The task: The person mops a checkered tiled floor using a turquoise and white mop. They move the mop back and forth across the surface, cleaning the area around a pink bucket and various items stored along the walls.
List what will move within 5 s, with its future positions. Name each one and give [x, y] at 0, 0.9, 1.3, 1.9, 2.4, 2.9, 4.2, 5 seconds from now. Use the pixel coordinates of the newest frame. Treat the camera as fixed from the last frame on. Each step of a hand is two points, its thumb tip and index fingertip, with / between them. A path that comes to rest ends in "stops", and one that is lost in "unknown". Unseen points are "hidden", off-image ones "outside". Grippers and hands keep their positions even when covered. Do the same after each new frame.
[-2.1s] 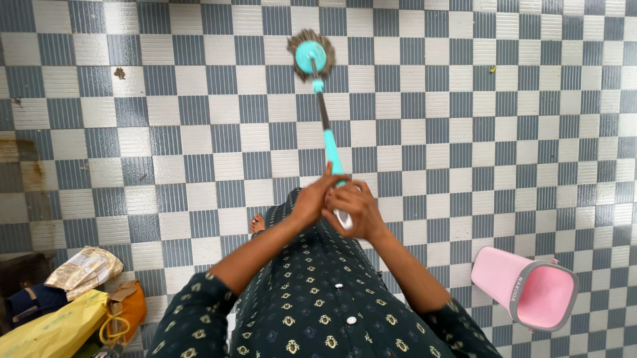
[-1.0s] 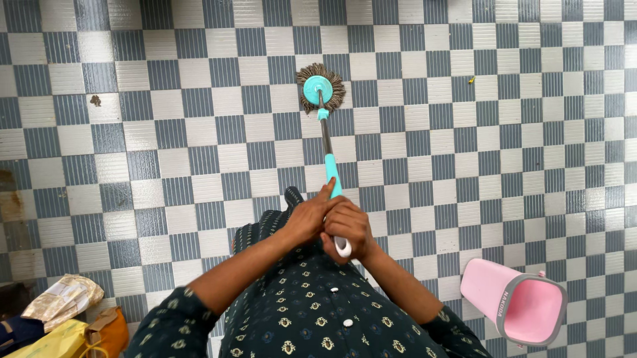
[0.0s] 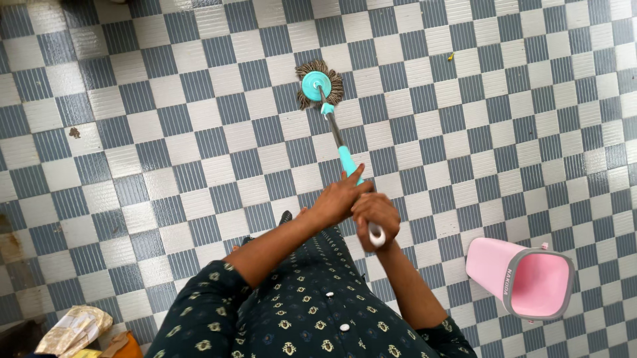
turquoise and white spin mop: [338, 137] [313, 149] [287, 102] [255, 169] [223, 146] [203, 184] [137, 188] [97, 195]
left hand: [360, 203]/[366, 189] [356, 216]/[365, 192] [322, 157]/[326, 153] [307, 215]/[310, 208] [271, 189]/[273, 188] [260, 223]/[264, 216] [208, 210]/[210, 209] [171, 204]/[175, 202]
right hand: [360, 214]/[359, 219] [352, 236]/[351, 235] [315, 179]/[311, 177] [298, 246]/[295, 249] [261, 231]/[260, 234] [247, 260]/[249, 262] [184, 267]/[187, 264] [150, 253]/[148, 249]

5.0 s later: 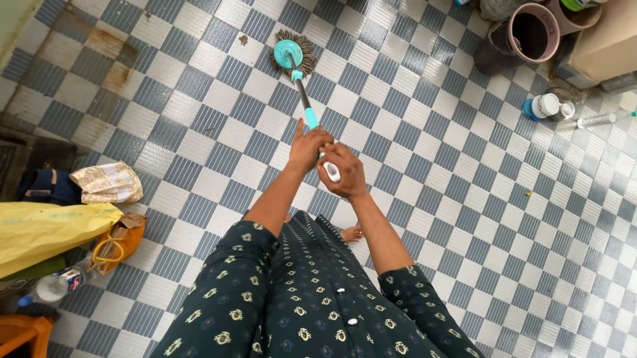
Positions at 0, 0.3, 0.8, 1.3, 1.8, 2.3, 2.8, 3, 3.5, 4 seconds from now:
turquoise and white spin mop: [306, 100] [297, 147] [275, 92] [276, 153] [266, 113] [269, 145] [274, 137] [293, 156] [316, 121] [343, 140]
left hand: [324, 146]/[328, 147] [327, 207]/[331, 203] [303, 136]/[306, 134] [314, 204]/[315, 202] [305, 159]/[307, 155] [312, 191]/[316, 188] [307, 196]/[311, 178] [318, 208]/[324, 202] [324, 179]/[327, 176] [339, 193]/[350, 189]
right hand: [320, 169]/[322, 165] [327, 237]/[328, 233] [298, 161]/[298, 157] [309, 240]/[311, 236] [297, 185]/[296, 183] [310, 217]/[307, 215] [301, 219]/[299, 216] [293, 251]/[292, 250] [309, 205]/[307, 204] [328, 218]/[324, 218]

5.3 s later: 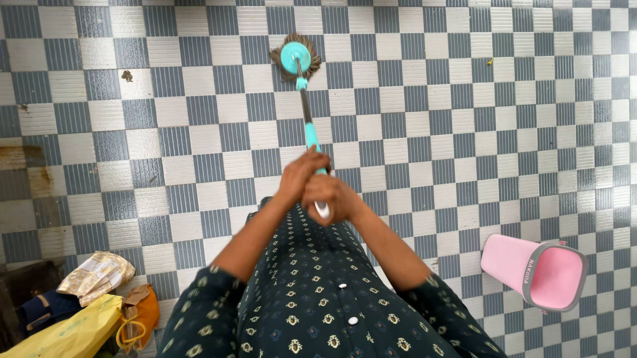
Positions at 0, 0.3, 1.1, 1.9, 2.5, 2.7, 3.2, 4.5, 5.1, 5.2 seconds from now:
turquoise and white spin mop: [308, 113] [326, 146] [369, 139] [411, 110] [433, 86] [440, 103] [453, 126] [518, 95] [533, 93] [533, 85]
left hand: [320, 171]/[326, 162] [338, 209]/[344, 202] [369, 200]/[376, 193] [403, 168]/[407, 165] [413, 141]/[420, 138] [420, 158]/[426, 156] [424, 177]/[429, 175] [483, 148]/[488, 147] [499, 141]/[504, 141] [499, 135]/[502, 135]
right hand: [313, 206]/[310, 207] [329, 246]/[323, 249] [359, 235]/[355, 235] [395, 198]/[395, 196] [407, 156]/[408, 156] [413, 179]/[414, 179] [429, 196]/[429, 196] [485, 159]/[487, 156] [506, 146]/[506, 145] [497, 141]/[497, 141]

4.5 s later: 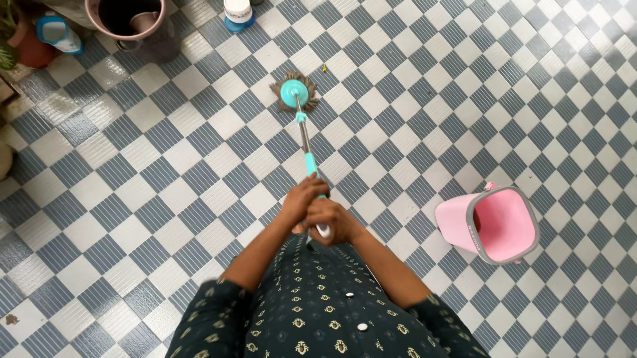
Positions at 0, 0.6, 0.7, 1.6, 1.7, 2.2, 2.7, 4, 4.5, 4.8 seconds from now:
turquoise and white spin mop: [307, 144] [318, 133] [318, 121] [343, 114] [345, 109] [370, 130] [389, 93] [453, 102] [461, 97] [473, 120]
left hand: [322, 198]/[326, 194] [330, 184]/[334, 180] [329, 175]/[332, 173] [348, 167]/[351, 163] [349, 164]/[352, 159] [381, 187]/[382, 183] [386, 148]/[387, 146] [450, 160]/[458, 160] [447, 159]/[455, 153] [464, 184]/[472, 178]
right hand: [310, 230]/[307, 229] [318, 208]/[315, 210] [316, 198]/[314, 200] [336, 184]/[332, 185] [336, 181]/[332, 182] [371, 206]/[367, 205] [374, 166]/[372, 164] [455, 156]/[452, 153] [449, 159]/[448, 159] [471, 189]/[472, 183]

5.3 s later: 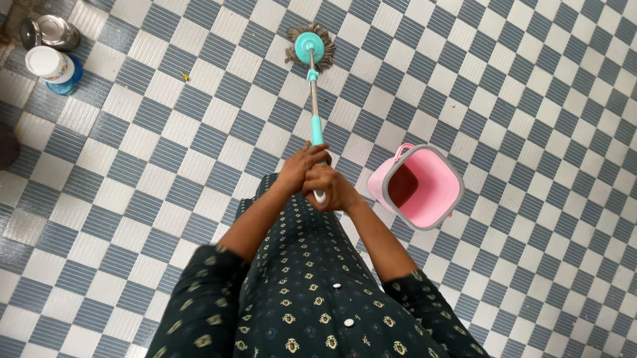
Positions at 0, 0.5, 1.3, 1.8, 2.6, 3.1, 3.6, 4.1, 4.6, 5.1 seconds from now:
turquoise and white spin mop: [315, 105] [335, 120] [349, 134] [350, 136] [369, 124] [381, 125] [378, 161] [373, 117] [331, 153] [304, 124]
left hand: [322, 171]/[328, 162] [344, 179]/[350, 171] [357, 195]/[363, 185] [347, 202]/[352, 195] [359, 179]/[366, 176] [357, 180]/[370, 176] [377, 225]/[389, 215] [367, 171]/[371, 168] [346, 216]/[353, 207] [313, 181]/[320, 173]
right hand: [308, 194]/[307, 194] [332, 196]/[327, 198] [349, 208]/[343, 211] [332, 231]/[332, 229] [342, 203]/[338, 203] [346, 192]/[342, 191] [375, 249]/[370, 251] [352, 192]/[360, 193] [338, 252]/[347, 250] [295, 218]/[302, 215]

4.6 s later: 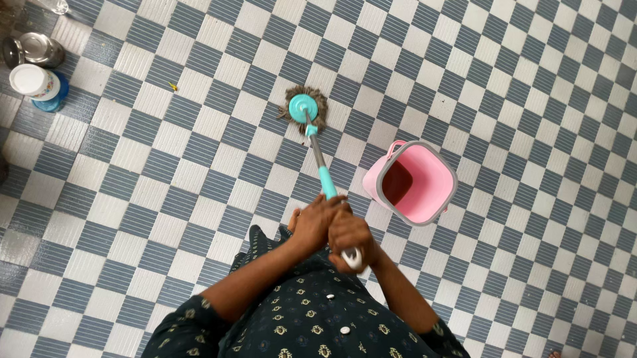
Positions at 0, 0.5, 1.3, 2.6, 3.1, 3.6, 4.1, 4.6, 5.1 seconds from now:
turquoise and white spin mop: [320, 157] [291, 129] [255, 129] [211, 226] [172, 191] [174, 277] [155, 251] [155, 279] [174, 274]
left hand: [339, 219]/[345, 209] [304, 185]/[311, 177] [281, 171]/[285, 170] [283, 262]/[281, 246] [240, 213]/[237, 203] [254, 288]/[249, 276] [234, 260]/[228, 246] [234, 285]/[231, 270] [232, 306]/[234, 298]
right hand: [332, 255]/[341, 253] [287, 224]/[294, 220] [266, 213]/[272, 210] [277, 307]/[273, 307] [223, 257]/[220, 256] [240, 349]/[238, 345] [218, 321]/[215, 321] [218, 341]/[212, 344] outside

